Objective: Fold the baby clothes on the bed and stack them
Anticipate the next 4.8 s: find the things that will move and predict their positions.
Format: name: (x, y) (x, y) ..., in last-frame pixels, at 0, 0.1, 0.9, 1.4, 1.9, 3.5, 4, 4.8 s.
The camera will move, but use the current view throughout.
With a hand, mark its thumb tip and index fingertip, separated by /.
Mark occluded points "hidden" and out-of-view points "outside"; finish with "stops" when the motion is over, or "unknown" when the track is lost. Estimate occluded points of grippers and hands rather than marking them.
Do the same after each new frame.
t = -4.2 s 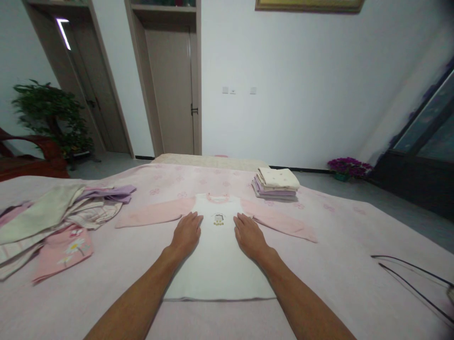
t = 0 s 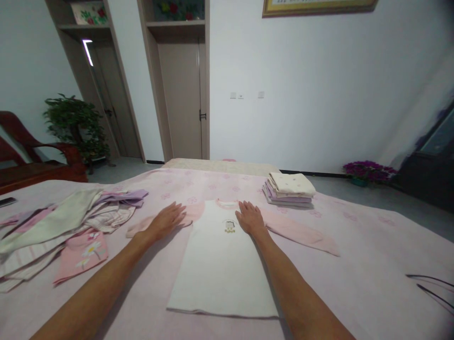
white baby shirt with pink sleeves: (223, 247) (223, 247) (224, 246) (228, 247) (230, 248) (237, 246) stops
left hand: (182, 218)/(185, 211) (189, 225)/(193, 215) (148, 217)/(146, 216) (194, 222)/(198, 225) (179, 285)/(175, 285) (216, 207)/(217, 209) (214, 206)/(212, 208) (216, 205)/(211, 206)
right hand: (238, 212)/(240, 202) (238, 212)/(240, 203) (239, 212)/(235, 203) (205, 228)/(209, 220) (229, 202)/(229, 197) (215, 276)/(214, 270) (213, 287)/(214, 279) (218, 290)/(220, 288)

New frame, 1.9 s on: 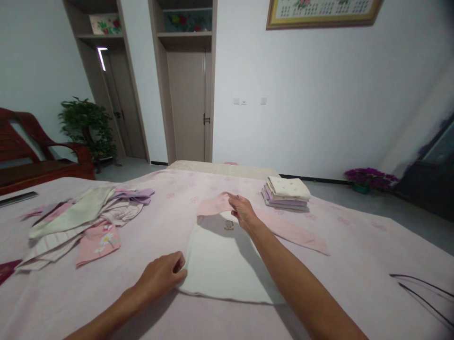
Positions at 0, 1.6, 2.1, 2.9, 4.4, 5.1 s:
white baby shirt with pink sleeves: (228, 243) (235, 243) (234, 244) (234, 244) (240, 244) (240, 244)
left hand: (183, 272)/(180, 271) (217, 207)/(218, 208) (216, 206)/(213, 207) (217, 205)/(212, 206) (235, 233)/(231, 221) (246, 322)/(254, 288)
right hand: (229, 201)/(229, 197) (215, 264)/(214, 260) (212, 273)/(214, 268) (217, 277)/(218, 275) (207, 334)/(198, 305) (293, 226)/(290, 218)

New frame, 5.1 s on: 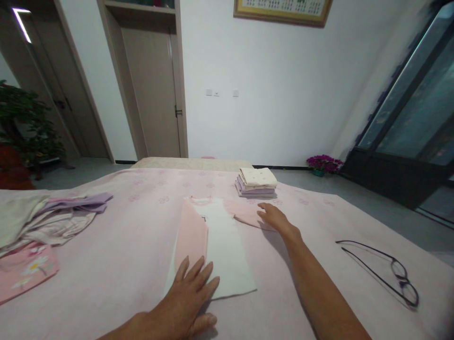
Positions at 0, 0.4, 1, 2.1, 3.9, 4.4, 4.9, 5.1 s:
white baby shirt with pink sleeves: (211, 239) (211, 238) (204, 235) stops
left hand: (212, 319)/(222, 282) (243, 268)/(254, 271) (225, 278)/(229, 273) (205, 228)/(206, 226) (218, 263)/(223, 249) (210, 264)/(219, 262) (212, 264)/(218, 269) (214, 259)/(219, 262)
right hand: (261, 212)/(259, 205) (281, 219)/(282, 219) (210, 174)/(209, 168) (221, 201)/(221, 194) (218, 199)/(219, 194) (222, 206)/(220, 198) (221, 211)/(217, 203) (222, 210)/(218, 202)

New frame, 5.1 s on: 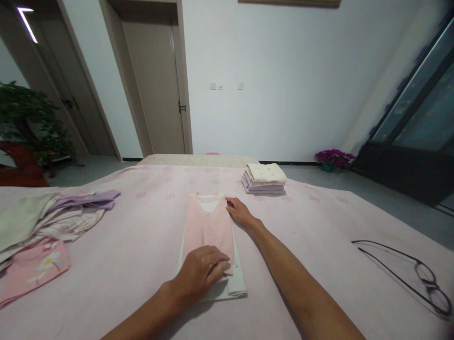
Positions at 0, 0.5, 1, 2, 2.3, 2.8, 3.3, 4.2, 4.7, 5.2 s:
white baby shirt with pink sleeves: (210, 237) (209, 239) (209, 239) (209, 239) (209, 239) (209, 239) (209, 239) (208, 241) (207, 252) (208, 231)
left hand: (223, 260)/(228, 263) (211, 246)/(212, 228) (208, 240)/(208, 233) (186, 216)/(189, 208) (191, 205)/(195, 197) (194, 208)/(194, 201) (188, 247)/(197, 238) (182, 256)/(193, 251) (183, 270)/(186, 270) (187, 234)/(186, 237)
right hand: (229, 208)/(224, 200) (214, 226)/(215, 210) (214, 228)/(216, 212) (219, 264)/(209, 245) (219, 263)/(210, 245) (219, 264)/(210, 245) (238, 243)/(229, 244) (231, 251)/(220, 243) (233, 257)/(229, 263) (232, 232)/(229, 224)

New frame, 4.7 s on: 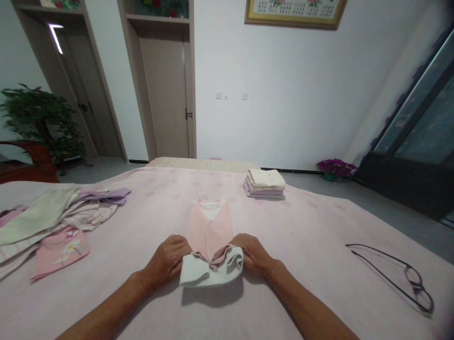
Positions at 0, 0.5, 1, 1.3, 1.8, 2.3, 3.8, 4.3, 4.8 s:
white baby shirt with pink sleeves: (211, 244) (212, 227) (212, 228) (212, 228) (211, 228) (210, 242) (204, 224) stops
left hand: (190, 257)/(192, 259) (193, 229)/(192, 232) (190, 232)/(192, 222) (193, 235)/(200, 223) (186, 248)/(202, 231) (187, 256)/(199, 246) (184, 217)/(184, 209) (196, 232)/(201, 219) (185, 225)/(184, 217)
right hand: (234, 248)/(231, 255) (233, 229)/(231, 222) (237, 233)/(231, 226) (236, 231)/(230, 223) (234, 247)/(221, 233) (239, 259)/(223, 243) (227, 219)/(228, 211) (228, 219)/(228, 211) (233, 218)/(232, 223)

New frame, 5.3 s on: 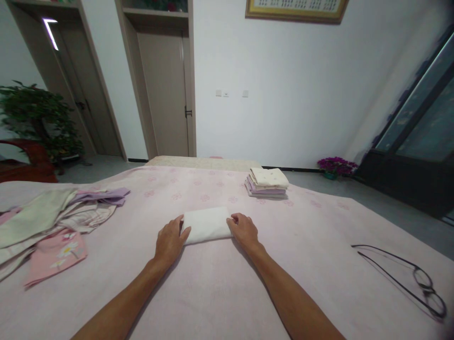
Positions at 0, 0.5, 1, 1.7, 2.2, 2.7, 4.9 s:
white baby shirt with pink sleeves: (207, 225) (208, 225) (208, 224) (209, 224) (209, 224) (207, 219) (270, 173)
left hand: (187, 227)/(183, 217) (187, 228)/(186, 217) (187, 227)/(186, 215) (187, 226)/(179, 225) (194, 220)/(195, 217) (190, 215)/(192, 212) (200, 223)/(200, 217)

